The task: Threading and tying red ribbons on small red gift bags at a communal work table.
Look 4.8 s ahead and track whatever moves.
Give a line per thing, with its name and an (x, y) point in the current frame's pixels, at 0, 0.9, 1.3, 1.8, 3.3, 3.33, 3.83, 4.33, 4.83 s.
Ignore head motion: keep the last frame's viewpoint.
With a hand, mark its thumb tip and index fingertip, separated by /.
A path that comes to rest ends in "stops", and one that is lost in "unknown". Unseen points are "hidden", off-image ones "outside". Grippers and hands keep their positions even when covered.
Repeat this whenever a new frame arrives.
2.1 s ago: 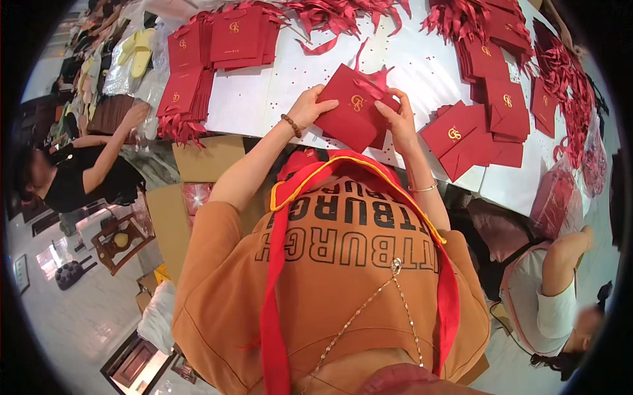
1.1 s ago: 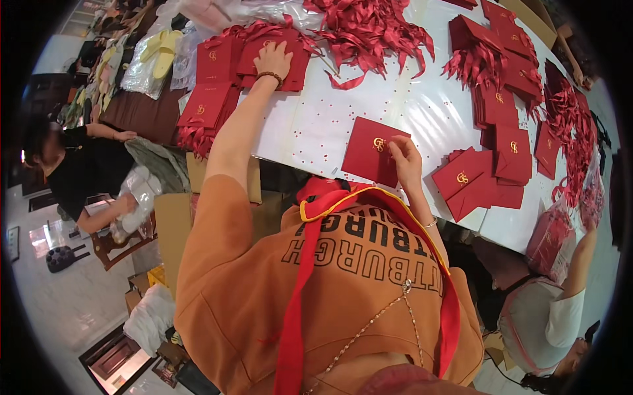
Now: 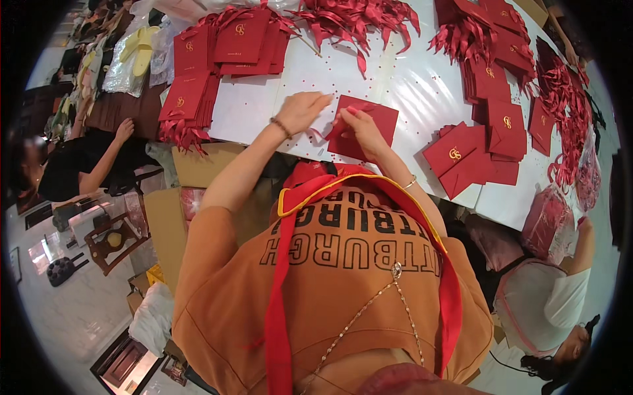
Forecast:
red gift bag with gold logo: (363, 129) (357, 138) (358, 140) (358, 140) (363, 140) (363, 140) (359, 139) (350, 140) (357, 139)
red satin ribbon: (324, 134) (310, 143) (304, 136) (304, 137) (309, 134) (309, 134) (308, 132) (315, 155) (330, 144)
left hand: (327, 105)/(324, 106) (343, 107)/(341, 106) (349, 115)/(344, 115) (348, 115)/(343, 114) (357, 115)/(352, 113) (357, 115)/(352, 113) (354, 114)/(353, 106) (350, 120)/(339, 119) (353, 83)/(347, 86)
right hand: (345, 110)/(337, 116) (354, 125)/(362, 107) (356, 120)/(359, 110) (357, 120)/(358, 111) (363, 118)/(364, 109) (362, 118)/(364, 109) (359, 120)/(360, 111) (354, 128)/(357, 122) (357, 124)/(361, 117)

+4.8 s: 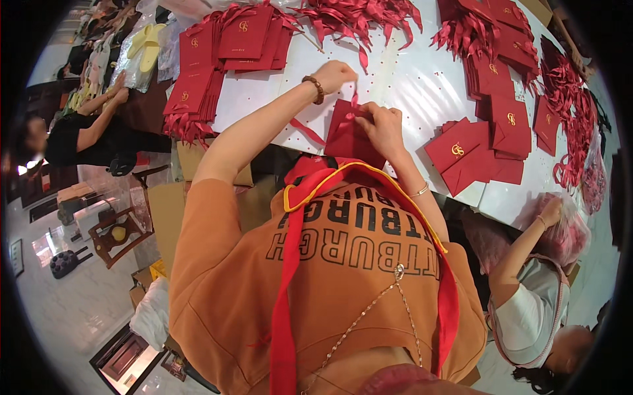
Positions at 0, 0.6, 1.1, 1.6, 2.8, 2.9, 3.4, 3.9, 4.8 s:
red satin ribbon: (330, 138) (328, 138) (341, 132) (361, 97) (359, 98) (357, 98) (359, 96) (347, 139) (354, 112)
left hand: (354, 78)/(349, 81) (289, 110)/(280, 115) (365, 106)/(357, 103) (376, 116)/(373, 113) (376, 117)/(378, 105) (374, 117)/(375, 106) (377, 120)/(377, 110) (375, 120)/(367, 115) (370, 50)/(364, 53)
right hand: (357, 118)/(361, 112) (364, 114)/(371, 106) (382, 122)/(390, 111) (384, 123)/(390, 117) (386, 125)/(385, 117) (386, 124)/(384, 116) (386, 126)/(384, 117) (381, 128)/(378, 119) (377, 128)/(378, 122)

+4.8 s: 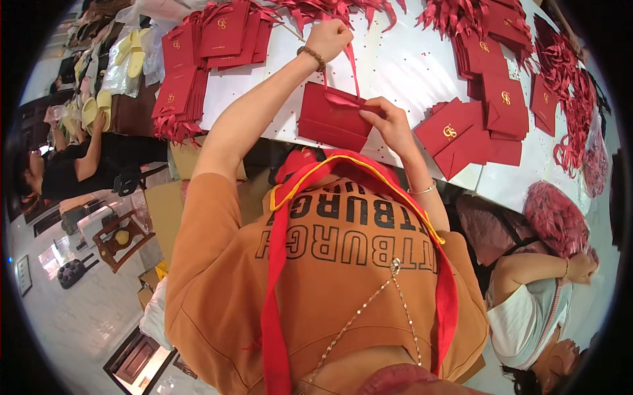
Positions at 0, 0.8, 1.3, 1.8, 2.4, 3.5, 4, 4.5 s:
red gift bag with gold logo: (335, 117) (352, 120) (353, 123) (354, 120) (352, 132) (357, 127) stops
red satin ribbon: (340, 100) (365, 82) (363, 80) (337, 80) (351, 82) (352, 78) stops
red satin ribbon: hidden hidden (320, 34) (277, 65) (278, 93) (279, 96) stops
left hand: (352, 36)/(346, 39) (324, 98)/(318, 88) (332, 63)/(342, 54) (261, 71)/(267, 68) (326, 103)/(324, 111) (343, 102)/(336, 107) stops
right hand: (364, 115)/(365, 108) (393, 84)/(391, 81) (346, 120)/(345, 104) (341, 110)/(348, 90) (342, 108)/(356, 100) (350, 108)/(352, 95) stops

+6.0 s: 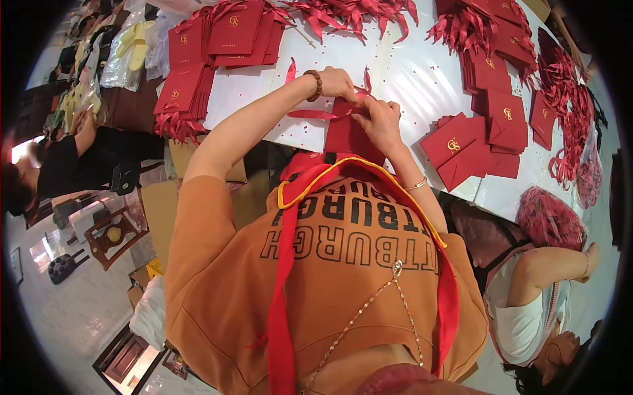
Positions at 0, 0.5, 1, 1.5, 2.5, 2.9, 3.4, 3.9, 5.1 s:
red satin ribbon: (367, 81) (357, 82) (349, 84) (350, 83) (352, 82) (349, 81) (351, 81) (348, 82) hidden
red satin ribbon: (308, 114) (319, 113) (325, 115) (344, 114) (328, 110) (326, 112) (327, 113) (326, 112) (338, 118)
left hand: (356, 97)/(346, 98) (362, 86)/(361, 90) (302, 76)/(287, 78) (355, 92)/(350, 92) (369, 110)/(371, 107) (370, 108)/(368, 108) (372, 109)/(371, 109) (371, 108)/(369, 108) (373, 110)/(364, 105)
right hand: (355, 116)/(360, 108) (356, 115)/(362, 108) (358, 112)/(363, 100) (362, 114)/(368, 100) (380, 118)/(383, 112) (378, 116)/(379, 108) (380, 116)/(378, 109) (379, 116)/(377, 109) (376, 119)/(375, 113)

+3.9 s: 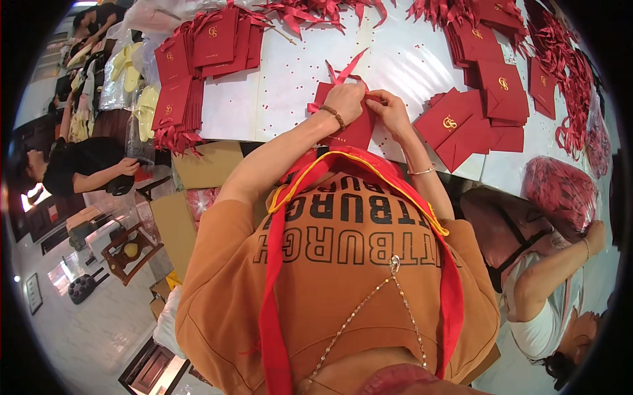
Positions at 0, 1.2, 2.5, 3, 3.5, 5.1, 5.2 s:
red gift bag with gold logo: (342, 117) (338, 121) (335, 119) (334, 107) (329, 112) (217, 44) (219, 45)
red satin ribbon: (315, 107) (328, 111) (337, 97) (342, 84) (333, 88) (212, 24) (213, 25)
left hand: (359, 96)/(357, 96) (362, 97)/(353, 94) (352, 48)/(345, 53) (295, 45)/(300, 45) (328, 62)/(318, 59) (200, 44)/(191, 40) (202, 44)/(193, 40)
right hand: (368, 103)/(366, 96) (364, 106)/(363, 100) (354, 110)/(355, 94) (357, 103)/(363, 80) (349, 105)/(353, 83) (292, 75)/(292, 69) (286, 74)/(286, 68)

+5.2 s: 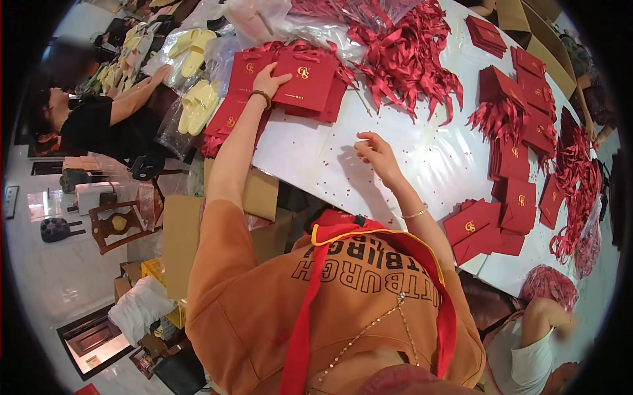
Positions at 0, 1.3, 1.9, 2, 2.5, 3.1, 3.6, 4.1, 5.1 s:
red gift bag with gold logo: (303, 80) (324, 94) (358, 153) (363, 151) hidden hidden hidden hidden hidden
stack of red gift bags: (311, 93) (324, 98) (359, 148) (364, 146) (370, 154) (371, 162) (373, 161) (374, 161) (382, 165)
left hand: (290, 72)/(280, 61) (315, 91)/(286, 76) (347, 158)/(336, 107) (352, 153)/(335, 95) (355, 162)/(366, 108) (361, 174)/(367, 118) (360, 172)/(372, 124) (360, 176)/(372, 126) (360, 178)/(374, 127)
right hand: (360, 143)/(360, 135) (329, 95)/(333, 89) (367, 154)/(367, 142) (370, 155)/(368, 142) (361, 198)/(362, 196) (378, 171)/(386, 160) (377, 179)/(385, 166) (385, 181)/(385, 172) (406, 186)/(401, 178)

